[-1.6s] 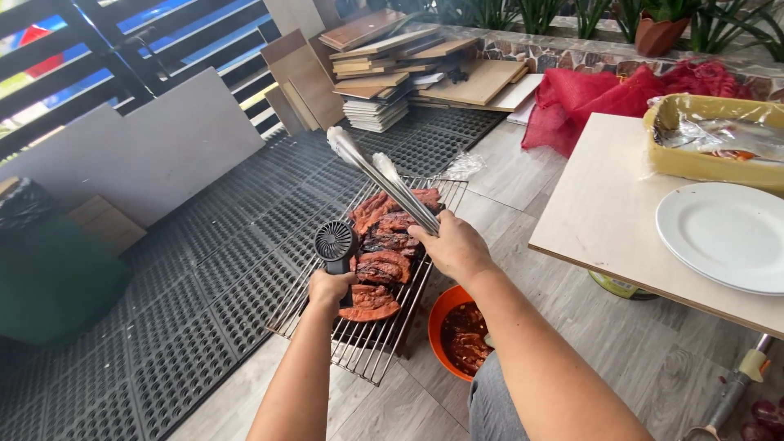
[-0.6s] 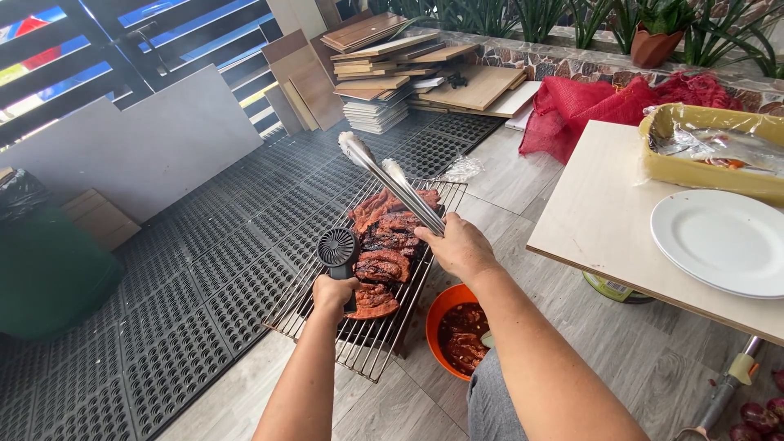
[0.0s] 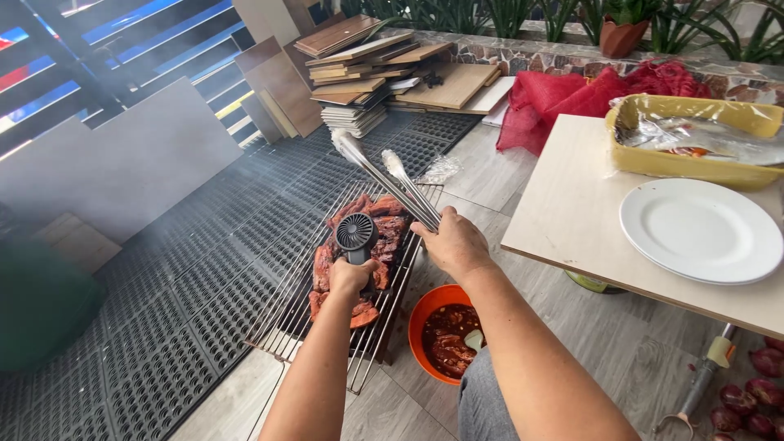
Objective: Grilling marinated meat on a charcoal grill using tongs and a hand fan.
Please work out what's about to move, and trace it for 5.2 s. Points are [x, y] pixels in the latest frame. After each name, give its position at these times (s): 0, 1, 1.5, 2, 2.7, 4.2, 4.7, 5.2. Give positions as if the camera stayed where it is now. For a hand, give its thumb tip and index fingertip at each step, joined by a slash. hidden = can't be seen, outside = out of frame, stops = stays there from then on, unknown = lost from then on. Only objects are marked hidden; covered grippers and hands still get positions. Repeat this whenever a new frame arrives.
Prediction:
black handheld electric fan: [355, 238] [399, 251] [403, 251] [398, 270] [358, 316] [289, 290] stops
metal tongs: [391, 180] [399, 175] [399, 176] [399, 175] [377, 188] [374, 198] stops
left hand: [378, 264]/[355, 265] [420, 280]/[392, 273] [423, 281]/[395, 271] [418, 302]/[391, 292] [377, 353]/[352, 339] [309, 312]/[300, 313] [309, 323]/[297, 319] [312, 320]/[298, 319]
right hand: [413, 225]/[442, 227] [421, 221]/[455, 214] [422, 224]/[457, 213] [421, 223]/[454, 216] [400, 235]/[433, 229] [400, 241]/[432, 238] stops

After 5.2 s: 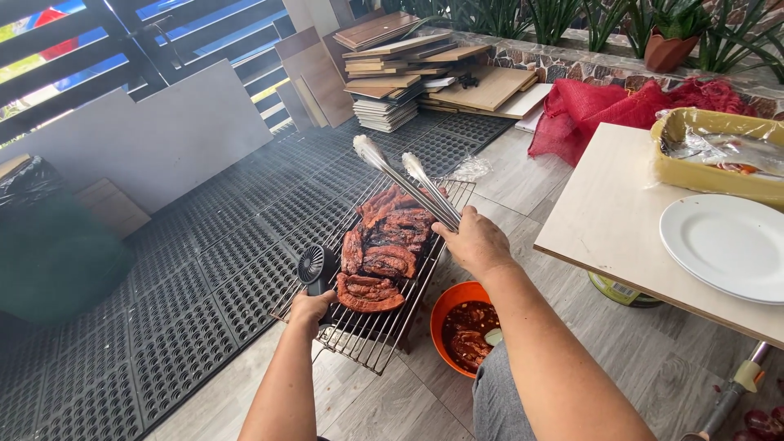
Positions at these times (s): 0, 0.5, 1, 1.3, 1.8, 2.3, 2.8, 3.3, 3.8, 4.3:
black handheld electric fan: [316, 271] [336, 251] [336, 253] [338, 252] [348, 247] [408, 240] [427, 236] [433, 239] [414, 264] [349, 298]
metal tongs: [410, 184] [411, 183] [412, 181] [411, 181] [412, 179] [424, 172] [435, 166] [435, 170] [431, 170] [419, 175]
left hand: [337, 296]/[324, 294] [359, 278]/[346, 276] [360, 278]/[344, 278] [361, 277]/[345, 277] [368, 278]/[351, 272] [421, 275]/[396, 257] [442, 267]/[415, 251] [446, 272]/[418, 251] [418, 301]/[396, 278] [349, 340]/[330, 306]
right hand: [435, 224]/[464, 226] [435, 224]/[464, 225] [436, 224]/[465, 225] [436, 224]/[466, 224] [437, 222]/[464, 224] [446, 216]/[475, 215] [455, 213]/[483, 213] [454, 215]/[483, 214] [450, 214]/[479, 216] [439, 221]/[470, 219]

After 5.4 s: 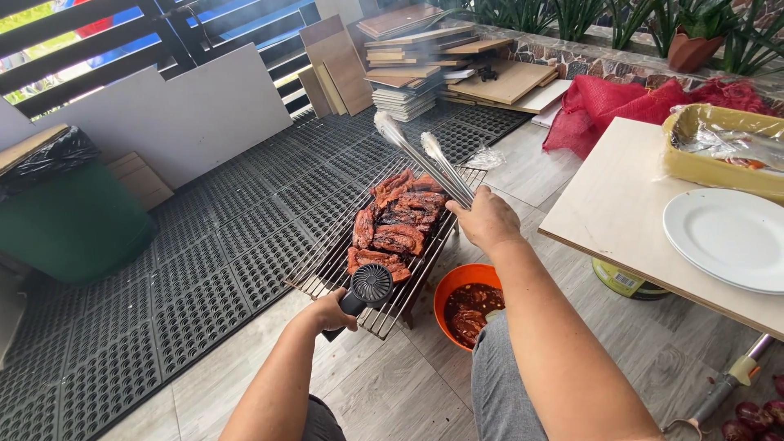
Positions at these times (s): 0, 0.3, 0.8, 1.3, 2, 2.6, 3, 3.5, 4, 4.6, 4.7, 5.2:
black handheld electric fan: [366, 289] [366, 293] [369, 293] [375, 295] [327, 272] [321, 264] [318, 261] [316, 259] [315, 253] [384, 247] [387, 249] [354, 238]
left hand: [356, 329]/[349, 293] [354, 334]/[348, 297] [355, 334]/[352, 298] [359, 335]/[357, 297] [336, 306]/[323, 293] [337, 291]/[322, 288] [336, 286]/[320, 288] [334, 283]/[318, 288] [335, 276]/[311, 276] [384, 282]/[366, 257] [387, 285]/[369, 259] [364, 265]/[345, 254]

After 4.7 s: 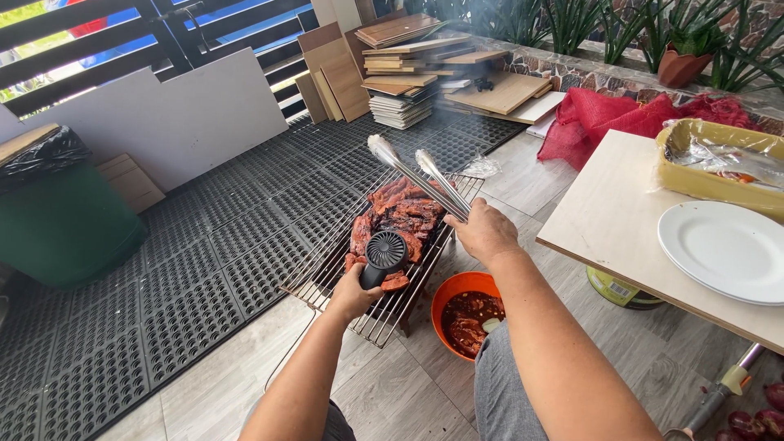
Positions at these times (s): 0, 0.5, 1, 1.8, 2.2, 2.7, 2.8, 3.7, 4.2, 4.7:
black handheld electric fan: [383, 257] [350, 246] [342, 219] [397, 204] [394, 199] [388, 195] [393, 196] [393, 271] [331, 262] [350, 291]
metal tongs: [423, 179] [426, 179] [429, 178] [436, 172] [445, 167] [443, 167] [445, 166] [439, 168] [418, 182] [418, 191]
left hand: [383, 293]/[365, 267] [360, 273]/[340, 261] [354, 245]/[336, 240] [405, 231]/[389, 223] [404, 228]/[386, 217] [398, 224]/[379, 213] [402, 225]/[385, 214] [385, 302]/[372, 278] [335, 294]/[321, 280] [342, 330]/[334, 298]
right hand: [447, 217]/[475, 217] [449, 218]/[479, 215] [452, 216]/[481, 215] [456, 212]/[483, 213] [463, 208]/[488, 213] [461, 207]/[487, 212] [462, 207]/[488, 212] [457, 209]/[488, 208] [442, 220]/[469, 219] [442, 229]/[467, 229]

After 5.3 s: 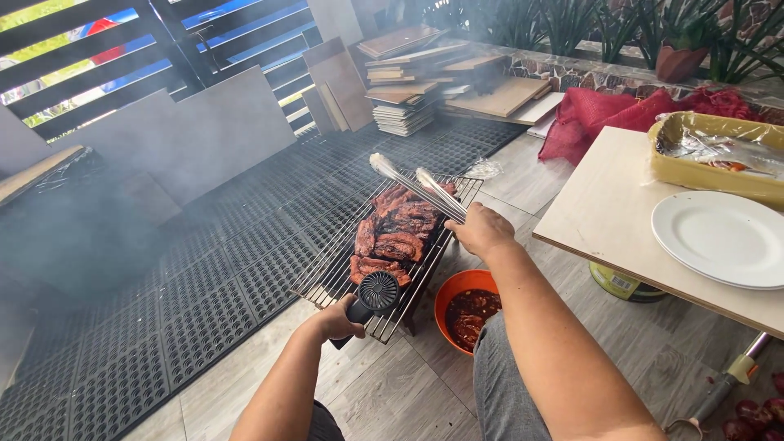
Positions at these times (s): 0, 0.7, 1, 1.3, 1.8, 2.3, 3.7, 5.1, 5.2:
black handheld electric fan: [374, 296] [362, 287] [343, 280] [332, 276] [346, 252] [348, 240] [354, 240] [359, 246] [367, 257]
left hand: [365, 335]/[362, 301] [356, 326]/[350, 297] [345, 317]/[333, 295] [339, 309]/[321, 290] [358, 285]/[339, 264] [365, 271]/[341, 253] [368, 266]/[340, 259] [369, 272]/[342, 265] [371, 283]/[347, 275]

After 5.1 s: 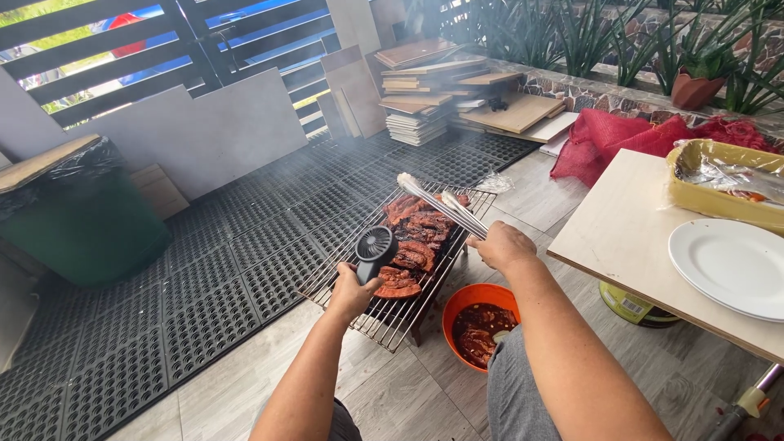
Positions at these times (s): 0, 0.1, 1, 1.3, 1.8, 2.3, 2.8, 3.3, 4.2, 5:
black handheld electric fan: [374, 251] [380, 263] [322, 262] [319, 259] stops
left hand: [382, 277]/[355, 269] [384, 289]/[359, 279] [336, 286]/[303, 285] [334, 282]/[302, 283] stops

